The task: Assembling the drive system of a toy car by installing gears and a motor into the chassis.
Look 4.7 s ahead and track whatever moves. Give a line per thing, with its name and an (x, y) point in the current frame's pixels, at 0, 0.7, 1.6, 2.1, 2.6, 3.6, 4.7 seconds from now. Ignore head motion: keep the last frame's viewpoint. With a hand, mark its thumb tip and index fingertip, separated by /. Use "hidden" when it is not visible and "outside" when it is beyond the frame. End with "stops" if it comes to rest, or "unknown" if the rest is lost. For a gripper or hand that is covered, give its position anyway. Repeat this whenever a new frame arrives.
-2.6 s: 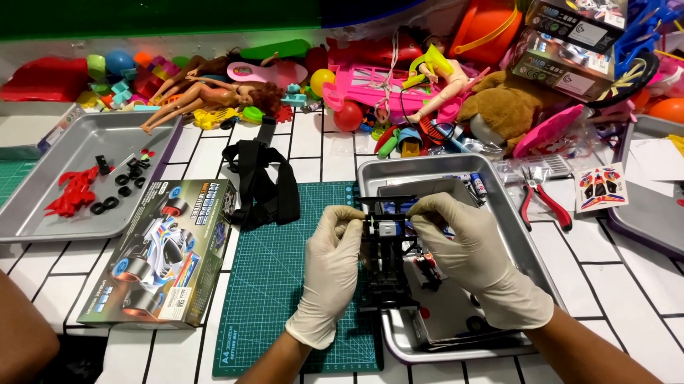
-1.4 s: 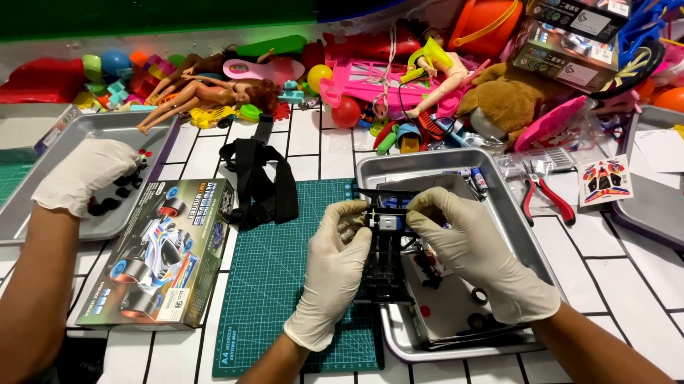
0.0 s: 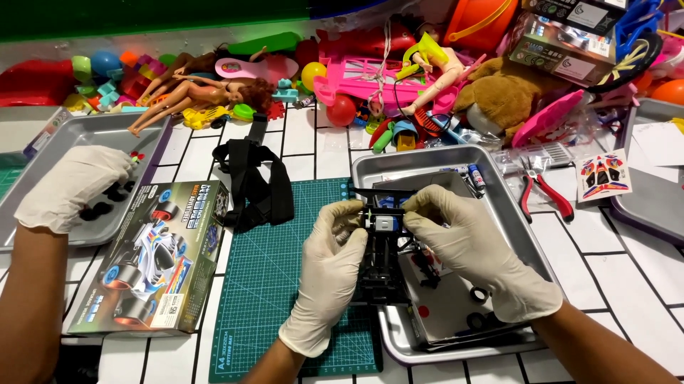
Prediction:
black toy car chassis with motor: (382, 245) (383, 245) (429, 253) (393, 237) (393, 237) (380, 227) (401, 239)
left hand: (364, 227)/(363, 205) (364, 228)/(366, 207) (397, 238)/(383, 215) (380, 222)/(374, 197) (377, 222)/(376, 198) (362, 214)/(357, 193) (382, 224)/(382, 202)
right hand: (409, 217)/(407, 218) (409, 214)/(414, 229) (432, 213)/(430, 210) (413, 207)/(416, 209) (421, 202)/(420, 210) (473, 231)/(472, 220) (429, 217)/(437, 205)

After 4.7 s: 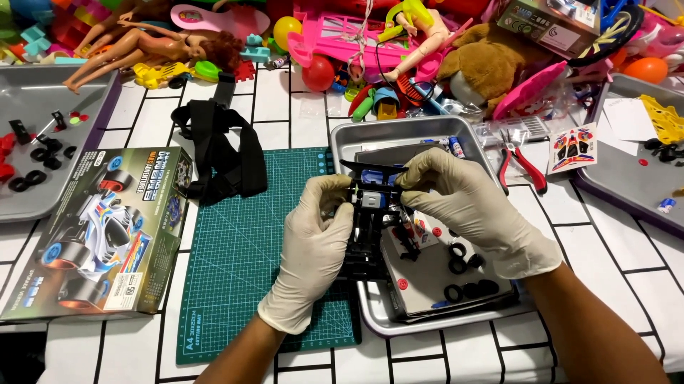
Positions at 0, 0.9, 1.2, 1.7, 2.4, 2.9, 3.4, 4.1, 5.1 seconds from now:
black toy car chassis with motor: (369, 221) (370, 221) (371, 222) (356, 211) (340, 194) (342, 187) (392, 184) (404, 194) (333, 154)
left hand: (349, 205)/(350, 182) (349, 206)/(348, 183) (350, 208)/(349, 186) (339, 199)/(324, 169) (307, 194)/(262, 133) (313, 188)/(268, 129) (332, 193)/(321, 163) (357, 238)/(366, 189) (343, 187)/(323, 162)
right hand: (399, 199)/(407, 186) (397, 195)/(401, 187) (396, 195)/(399, 187) (411, 189)/(413, 176) (441, 213)/(433, 198) (393, 230)/(388, 201) (463, 196)/(452, 173) (467, 163)/(446, 152) (378, 193)/(369, 173)

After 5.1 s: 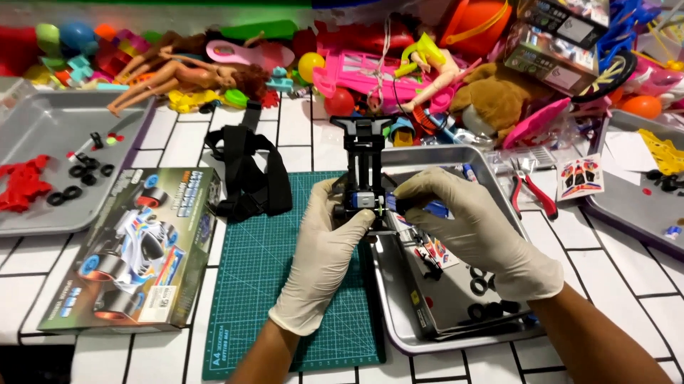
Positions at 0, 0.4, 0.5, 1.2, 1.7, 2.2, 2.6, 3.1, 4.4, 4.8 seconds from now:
left hand: (374, 208)/(354, 184) (380, 213)/(360, 182) (381, 213)/(361, 182) (376, 212)/(357, 182) (371, 213)/(345, 179) (374, 219)/(338, 181) (373, 219)/(336, 179) (374, 214)/(336, 178) (385, 221)/(359, 186) (385, 223)/(364, 189)
right hand: (405, 213)/(397, 195) (406, 215)/(402, 206) (405, 215)/(403, 206) (403, 214)/(404, 209) (401, 218)/(400, 204) (399, 219)/(399, 205) (398, 219)/(398, 205) (399, 222)/(401, 207) (403, 218)/(403, 198) (401, 225)/(401, 204)

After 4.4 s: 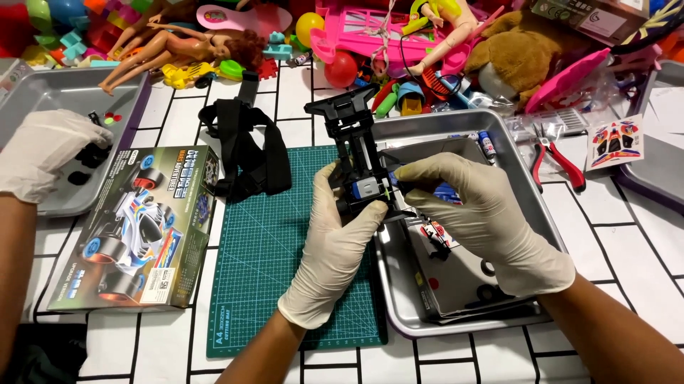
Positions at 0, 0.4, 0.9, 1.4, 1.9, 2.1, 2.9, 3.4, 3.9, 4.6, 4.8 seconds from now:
left hand: (382, 200)/(356, 163) (382, 203)/(360, 166) (386, 205)/(360, 163) (385, 204)/(358, 162) (387, 205)/(359, 163) (387, 205)/(358, 163) (391, 212)/(365, 162) (382, 203)/(355, 161) (379, 200)/(353, 159) (387, 199)/(358, 158) (391, 203)/(361, 165)
right hand: (403, 196)/(403, 175) (402, 204)/(402, 181) (404, 199)/(404, 177) (407, 196)/(407, 182) (407, 198)/(409, 186) (409, 198)/(409, 186) (411, 191)/(411, 179) (405, 197)/(403, 174) (412, 193)/(409, 191) (416, 183)/(406, 180) (406, 187)/(403, 173)

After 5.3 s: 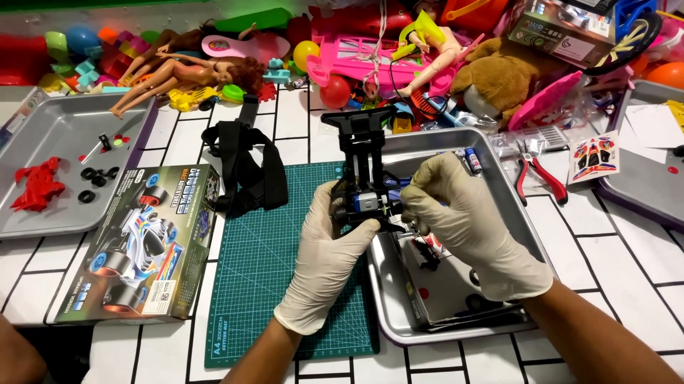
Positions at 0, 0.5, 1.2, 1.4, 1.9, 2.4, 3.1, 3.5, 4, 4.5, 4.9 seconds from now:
black toy car chassis with motor: (364, 173) (368, 176) (362, 182) (360, 182) (354, 179) (354, 180) (353, 179) (359, 187) (362, 189) (354, 184) (354, 184)
left hand: (385, 218)/(360, 186) (387, 220)/(362, 187) (387, 214)/(369, 191) (386, 210)/(368, 192) (380, 203)/(364, 189) (369, 205)/(363, 185) (367, 205)/(362, 187) (375, 212)/(372, 189) (375, 212)/(374, 193) (369, 208)/(366, 192) (369, 206)/(367, 192)
right hand: (400, 194)/(416, 186) (397, 199)/(398, 169) (400, 202)/(391, 168) (402, 195)/(393, 165) (416, 179)/(397, 167) (405, 196)/(393, 156) (428, 188)/(385, 170) (395, 204)/(383, 168) (399, 199)/(385, 175) (398, 199)/(385, 168) (414, 189)/(394, 158)

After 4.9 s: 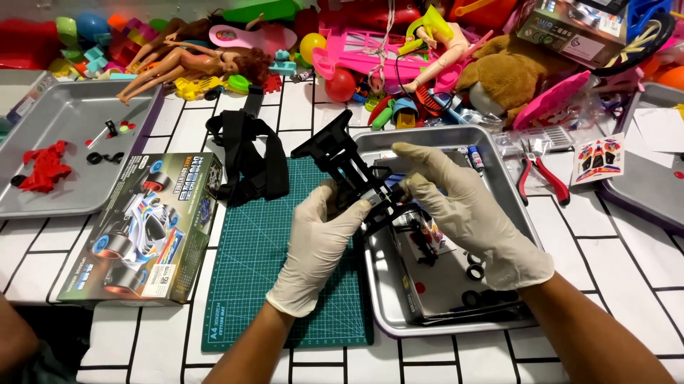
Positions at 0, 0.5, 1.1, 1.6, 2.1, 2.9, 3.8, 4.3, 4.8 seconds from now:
black toy car chassis with motor: (354, 175) (355, 178) (355, 184) (397, 242) (383, 229) (373, 218) (373, 224) (347, 210) (354, 217)
small black wheel: hidden hidden (395, 175) (395, 195) (364, 197) (346, 192) (346, 199) (318, 186) (329, 190)
left hand: (368, 198)/(367, 183) (368, 200)/(365, 196) (370, 206)/(376, 197) (376, 214)/(390, 203) (385, 214)/(377, 185) (382, 208)/(362, 161) (386, 210)/(366, 182) (353, 185)/(334, 163) (366, 196)/(350, 169)
right hand: (413, 181)/(395, 151) (438, 170)/(405, 178) (400, 191)/(396, 151) (407, 186)/(406, 145) (410, 169)/(409, 141) (398, 180)/(400, 146) (397, 187)/(394, 157) (436, 211)/(426, 202) (469, 262)/(479, 256)

